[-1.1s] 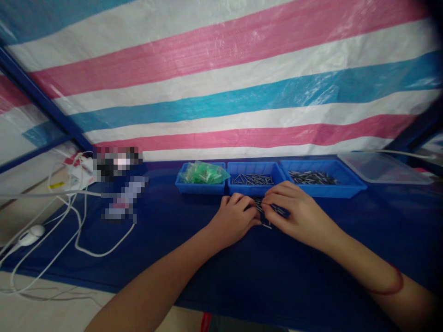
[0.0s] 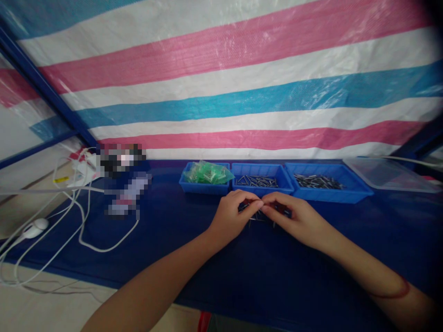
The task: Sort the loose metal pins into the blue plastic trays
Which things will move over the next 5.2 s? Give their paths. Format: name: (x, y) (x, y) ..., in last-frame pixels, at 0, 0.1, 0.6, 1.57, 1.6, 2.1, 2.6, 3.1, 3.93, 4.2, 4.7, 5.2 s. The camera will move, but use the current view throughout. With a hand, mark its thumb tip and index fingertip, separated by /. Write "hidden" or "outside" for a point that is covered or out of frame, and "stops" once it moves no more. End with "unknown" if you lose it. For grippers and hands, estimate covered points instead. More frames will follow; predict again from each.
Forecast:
thin metal pin: hidden hidden hidden hidden hidden hidden (260, 204) (264, 204) (266, 193) (310, 165) hidden hidden
left hand: (262, 204)/(261, 205) (261, 204)/(261, 204) (257, 200)/(258, 199) (262, 223)/(261, 219) (262, 223)/(260, 218) (263, 212)/(260, 212) (262, 208)/(261, 207) (266, 212)/(266, 209) (265, 212)/(261, 197) (263, 227)/(261, 210) (257, 220)/(260, 216) (255, 215)/(251, 209)
right hand: (264, 209)/(259, 210) (263, 209)/(258, 210) (267, 203)/(265, 203) (307, 174)/(305, 176) (303, 177)/(301, 177) (268, 215)/(266, 218) (268, 207)/(263, 210) (267, 205)/(265, 205) (276, 199)/(273, 200) (315, 174)/(314, 177) (295, 183)/(292, 185) (275, 202)/(273, 205)

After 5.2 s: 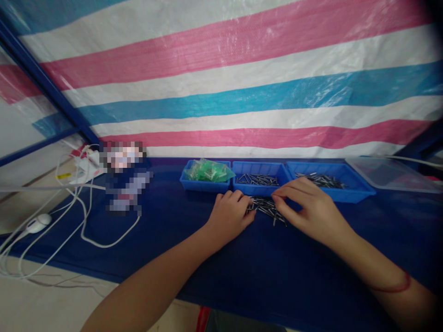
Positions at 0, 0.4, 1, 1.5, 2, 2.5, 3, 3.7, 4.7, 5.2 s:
thin metal pin: hidden hidden hidden hidden hidden hidden hidden (263, 198) (286, 175) hidden
left hand: (255, 212)/(251, 207) (257, 206)/(256, 205) (262, 204)/(262, 204) (265, 209)/(263, 208) (265, 208)/(261, 201) (258, 215)/(260, 212) (256, 209)/(254, 209) (263, 205)/(265, 202) (261, 209)/(263, 201) (261, 216)/(257, 215)
right hand: (276, 200)/(273, 203) (268, 209)/(264, 206) (271, 199)/(269, 200) (271, 207)/(267, 207) (276, 199)/(272, 200) (315, 174)/(315, 173) (268, 209)/(263, 209) (268, 201)/(266, 202) (294, 181)/(292, 183) (299, 179)/(298, 178)

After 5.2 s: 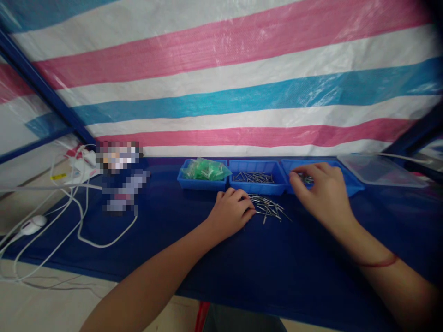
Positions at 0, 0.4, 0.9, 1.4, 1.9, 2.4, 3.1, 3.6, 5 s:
thin metal pin: hidden (254, 197) (257, 199) (257, 200) (281, 170) hidden hidden hidden hidden
left hand: (256, 212)/(253, 212) (250, 198)/(250, 200) (262, 206)/(261, 207) (262, 206)/(261, 205) (259, 208)/(256, 198) (254, 207)/(251, 206) (256, 200)/(254, 198) (253, 195)/(253, 193) (263, 225)/(270, 216)
right hand: (291, 175)/(291, 175) (261, 201)/(259, 200) (260, 199)/(262, 202) (262, 200)/(261, 202) (289, 178)/(287, 179) (289, 179)/(287, 178) (259, 201)/(254, 201) (258, 202)/(255, 202) (293, 176)/(295, 175)

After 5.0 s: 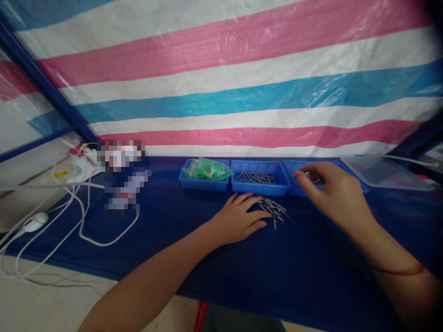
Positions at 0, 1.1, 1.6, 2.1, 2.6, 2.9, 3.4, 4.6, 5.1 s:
left hand: (265, 226)/(272, 217) (251, 211)/(269, 213) (261, 209)/(264, 198) (260, 196)/(260, 195) (258, 196)/(259, 192) (261, 201)/(261, 200) (257, 213)/(247, 203) (260, 200)/(260, 199) (257, 195)/(260, 195)
right hand: (297, 177)/(299, 176) (274, 212)/(272, 214) (276, 199)/(275, 203) (265, 200)/(261, 205) (264, 201)/(261, 201) (268, 200)/(268, 201) (319, 168)/(319, 160) (261, 211)/(256, 204) (265, 202)/(261, 204)

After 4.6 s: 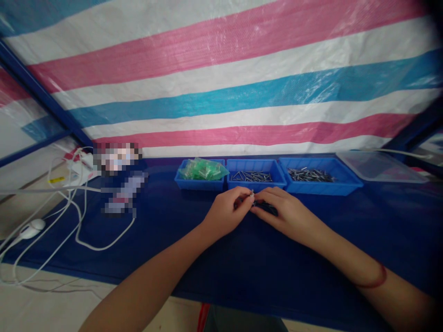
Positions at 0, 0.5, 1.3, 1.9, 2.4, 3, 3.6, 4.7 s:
thin metal pin: (252, 196) (250, 193) (257, 196) (272, 173) hidden hidden hidden hidden
left hand: (253, 200)/(254, 198) (250, 195)/(253, 195) (258, 204)/(260, 201) (254, 205)/(253, 197) (248, 207)/(248, 204) (246, 204)/(243, 205) (250, 212)/(246, 211) (258, 205)/(255, 205)
right hand: (255, 210)/(250, 204) (258, 201)/(255, 204) (259, 197)/(257, 199) (282, 180)/(279, 182) (297, 171)/(296, 170) (256, 214)/(254, 209) (257, 214)/(254, 215) (258, 201)/(255, 202)

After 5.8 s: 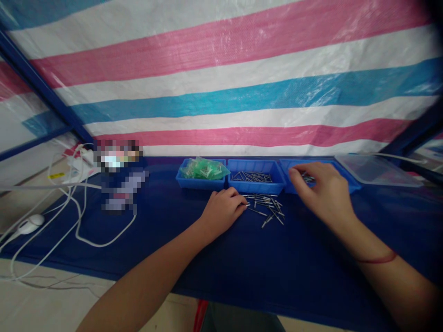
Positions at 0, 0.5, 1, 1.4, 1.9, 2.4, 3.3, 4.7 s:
left hand: (246, 206)/(246, 206) (251, 198)/(253, 199) (252, 195)/(251, 194) (251, 195)/(252, 192) (254, 200)/(253, 200) (241, 210)/(234, 207) (243, 208)/(242, 207) (255, 199)/(255, 197)
right hand: (292, 173)/(290, 174) (257, 203)/(255, 200) (256, 202)/(254, 204) (257, 199)/(255, 200) (265, 192)/(264, 195) (298, 169)/(299, 165) (264, 197)/(259, 197) (256, 206)/(253, 210)

